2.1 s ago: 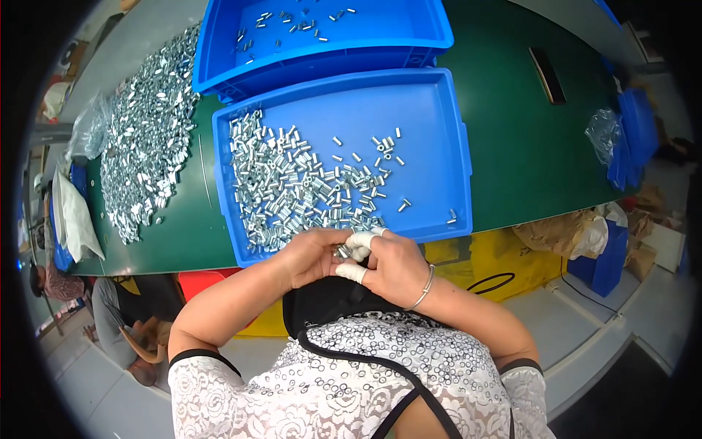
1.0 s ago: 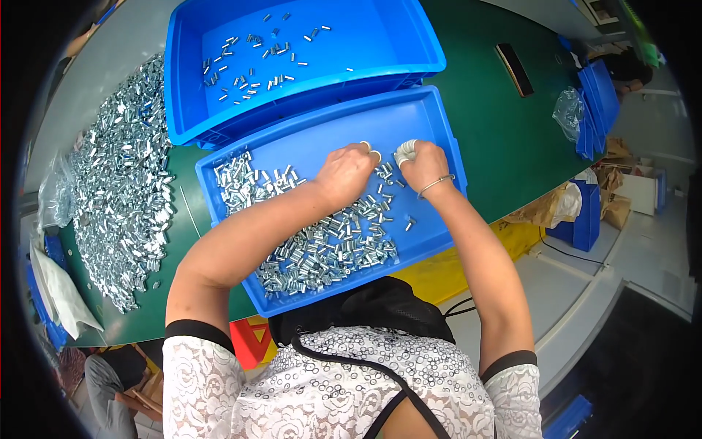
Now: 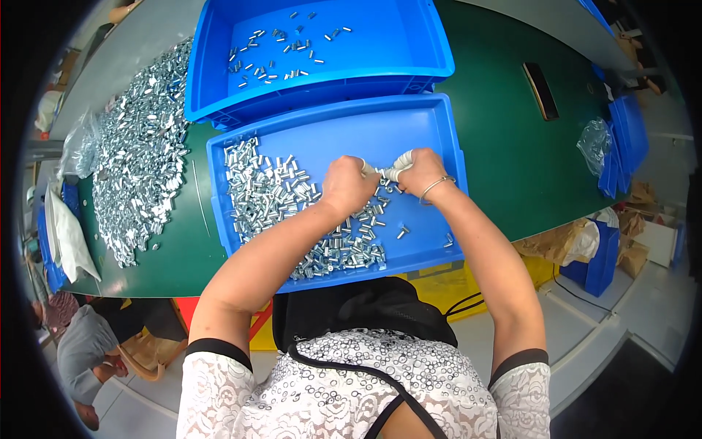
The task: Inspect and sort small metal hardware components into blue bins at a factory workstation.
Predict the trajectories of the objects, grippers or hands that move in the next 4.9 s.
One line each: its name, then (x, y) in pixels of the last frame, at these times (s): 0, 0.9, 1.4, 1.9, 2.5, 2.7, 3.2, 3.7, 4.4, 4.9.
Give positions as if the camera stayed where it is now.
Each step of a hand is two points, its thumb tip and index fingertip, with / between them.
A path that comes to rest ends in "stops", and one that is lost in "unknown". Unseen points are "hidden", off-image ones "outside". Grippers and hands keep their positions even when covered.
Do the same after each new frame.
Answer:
handful of silver metal sleeves: (383, 172) (316, 252) (315, 273) (273, 269) (281, 257) (262, 144) hidden hidden hidden hidden
handful of silver metal sleeves: hidden hidden hidden hidden hidden hidden hidden (378, 185) (325, 223) (310, 222)
left hand: (373, 177)/(366, 180) (310, 258)/(309, 244) (309, 280)/(308, 276) (268, 257)/(273, 271) (281, 239)/(293, 249) (273, 128)/(287, 118) (367, 172)/(376, 156) (371, 185)/(372, 175) (318, 227)/(318, 213) (306, 223)/(309, 215)
right hand: (387, 178)/(393, 176) (327, 255)/(323, 241) (323, 280)/(320, 274) (278, 258)/(276, 270) (281, 269)/(291, 252) (367, 246)/(373, 232) (401, 202)/(402, 191) (387, 192)/(387, 184) (334, 233)/(333, 216) (320, 236)/(322, 231)

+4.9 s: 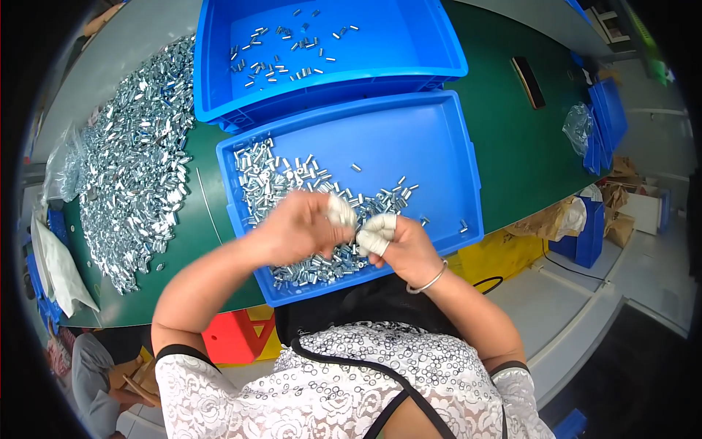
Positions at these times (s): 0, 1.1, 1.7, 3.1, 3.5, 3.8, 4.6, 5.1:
handful of silver metal sleeves: hidden hidden hidden (412, 250) (417, 266) (369, 275) (322, 273) (269, 55)
left hand: (351, 233)/(349, 224) (398, 207)/(390, 206) (376, 194)/(370, 188) (405, 260)/(402, 250) (411, 270)/(409, 261) (362, 272)/(359, 274) (326, 257)/(340, 261) (278, 63)/(285, 43)
right hand: (360, 244)/(360, 239) (423, 200)/(414, 192) (413, 196)/(414, 188) (418, 261)/(414, 245) (428, 267)/(426, 255) (378, 277)/(373, 278) (328, 288)/(328, 265) (409, 243)/(411, 230)

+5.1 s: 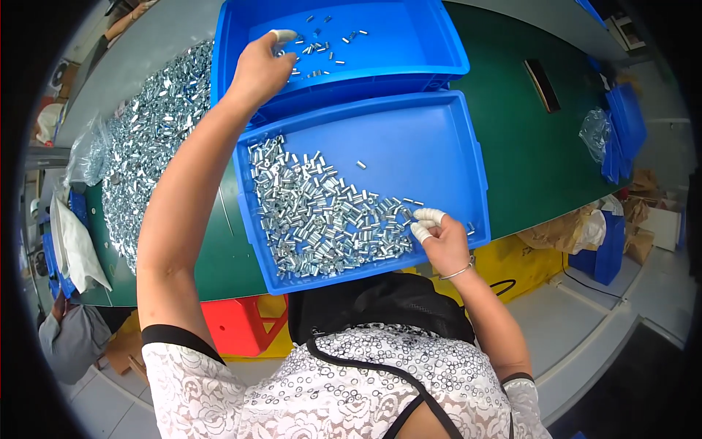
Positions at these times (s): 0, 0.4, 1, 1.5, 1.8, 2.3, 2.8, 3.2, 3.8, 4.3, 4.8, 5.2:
handful of silver metal sleeves: hidden hidden hidden (386, 220) (384, 221) (387, 225) (391, 218) (354, 244) (347, 256) (354, 257) (353, 257) (347, 179)
left hand: (294, 57)/(300, 40) (379, 206)/(374, 206) (384, 227)/(373, 226) (385, 229)/(373, 232) (385, 229)/(373, 237) (383, 228)/(379, 238) (392, 222)/(392, 231) (351, 242)/(353, 251) (342, 249)/(343, 264) (349, 251)/(351, 265) (354, 250)/(361, 263) (349, 157)/(361, 168)
right hand: (414, 228)/(417, 217) (418, 206)/(418, 198) (402, 209)/(401, 206) (403, 212)/(401, 208) (400, 214)/(400, 208) (396, 220)/(397, 214) (395, 219)/(395, 213) (358, 248)/(365, 251) (355, 244)/(354, 260) (363, 247)/(361, 262) (354, 268)/(361, 263) (388, 254)/(390, 242)

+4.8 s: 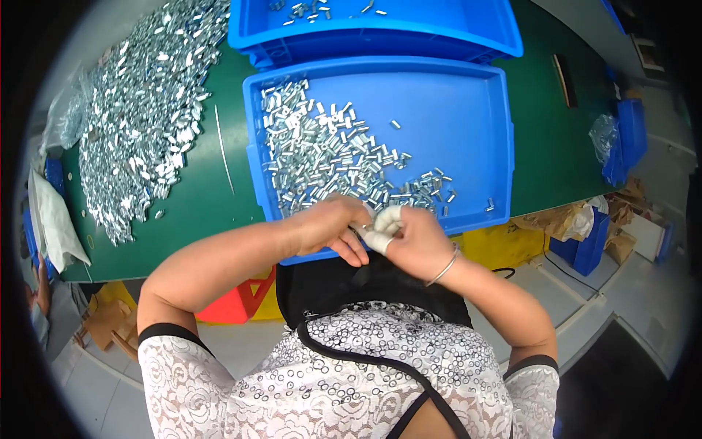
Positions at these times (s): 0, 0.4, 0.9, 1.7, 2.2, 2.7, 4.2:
handful of silver metal sleeves: (367, 224) (377, 132) hidden hidden hidden hidden hidden
handful of silver metal sleeves: hidden hidden hidden (390, 161) (391, 164) (385, 209) (354, 185)
left hand: (372, 216)/(376, 232) (384, 107)/(395, 122) (378, 106)/(383, 93) (378, 164)/(372, 160) (374, 167)/(371, 157) (371, 214)/(375, 201) (363, 164)/(377, 166)
right hand: (369, 238)/(376, 232) (412, 227)/(413, 212) (438, 188)/(437, 181) (397, 167)/(403, 157) (396, 172)/(401, 165) (387, 224)/(391, 206) (363, 209)/(369, 195)

